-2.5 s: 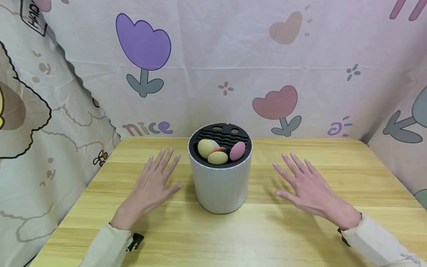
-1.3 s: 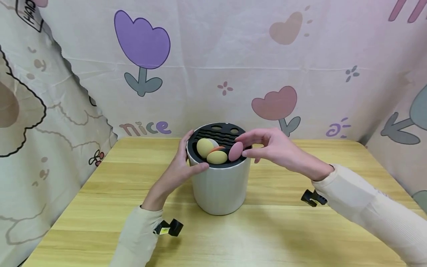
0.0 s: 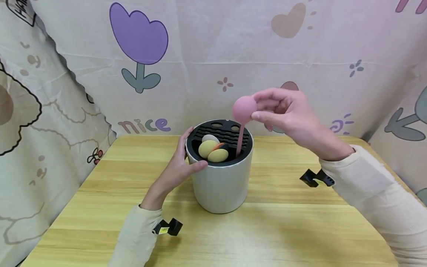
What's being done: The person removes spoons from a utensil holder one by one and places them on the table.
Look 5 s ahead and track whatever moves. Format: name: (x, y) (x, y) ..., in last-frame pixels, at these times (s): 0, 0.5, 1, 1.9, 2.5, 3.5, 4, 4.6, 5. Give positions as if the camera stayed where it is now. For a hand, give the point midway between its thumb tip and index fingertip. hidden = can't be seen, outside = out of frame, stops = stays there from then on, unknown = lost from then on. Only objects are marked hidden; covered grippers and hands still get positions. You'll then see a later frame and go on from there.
pink long-handled spoon: (244, 111) (270, 66) (275, 89) (271, 124) (266, 147) (258, 172) (258, 176) stops
right hand: (247, 108) (278, 59) (278, 84) (268, 123) (264, 146) (254, 172) (253, 176) stops

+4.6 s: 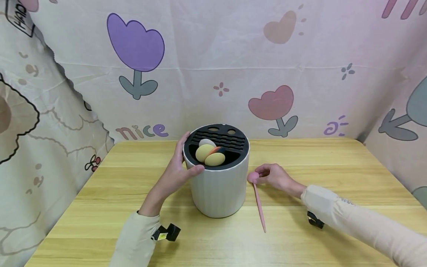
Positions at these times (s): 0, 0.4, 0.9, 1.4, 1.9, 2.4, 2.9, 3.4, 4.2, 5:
right hand: (251, 178) (251, 179) (252, 180) (257, 170) (256, 162) (256, 147) (239, 145) (225, 148) (219, 154) (220, 144)

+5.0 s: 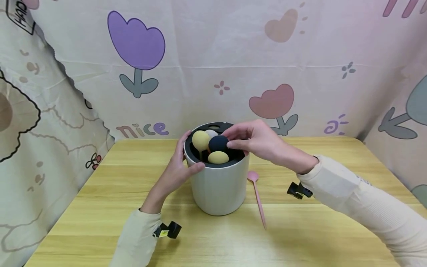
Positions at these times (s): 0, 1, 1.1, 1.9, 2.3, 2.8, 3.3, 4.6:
navy long-handled spoon: (218, 144) (221, 138) (221, 137) (231, 122) (240, 105) (250, 91) (264, 80) (262, 140)
right hand: (221, 142) (224, 139) (224, 137) (234, 121) (243, 102) (255, 85) (271, 70) (259, 140)

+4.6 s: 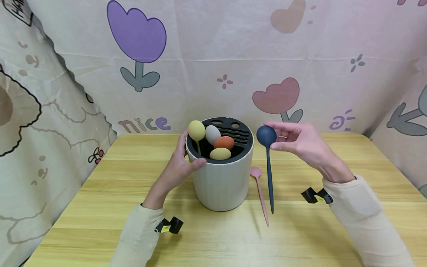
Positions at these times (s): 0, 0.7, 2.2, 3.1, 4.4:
navy long-handled spoon: (266, 136) (266, 159) (269, 171) stops
right hand: (263, 137) (265, 159) (267, 171) (269, 170) (268, 151)

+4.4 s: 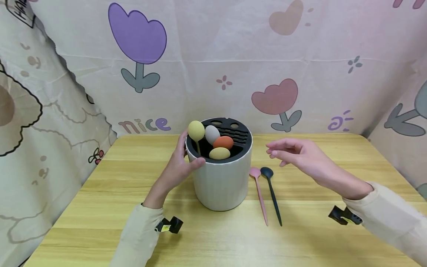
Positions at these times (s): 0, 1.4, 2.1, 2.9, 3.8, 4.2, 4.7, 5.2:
orange long-handled spoon: (223, 142) (223, 142) (223, 143) (221, 139) (224, 124) (231, 103) (247, 79) (266, 65)
right hand: (267, 151) (227, 132) (223, 142) (222, 138) (226, 117) (234, 95) (249, 67) (269, 50)

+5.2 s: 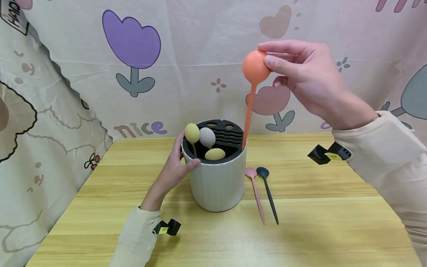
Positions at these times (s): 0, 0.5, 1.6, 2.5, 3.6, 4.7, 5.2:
orange long-handled spoon: (256, 68) (253, 103) (265, 146) (277, 166) (277, 172) stops
right hand: (259, 54) (252, 100) (263, 147) (275, 167) (274, 173) (275, 169) (273, 137)

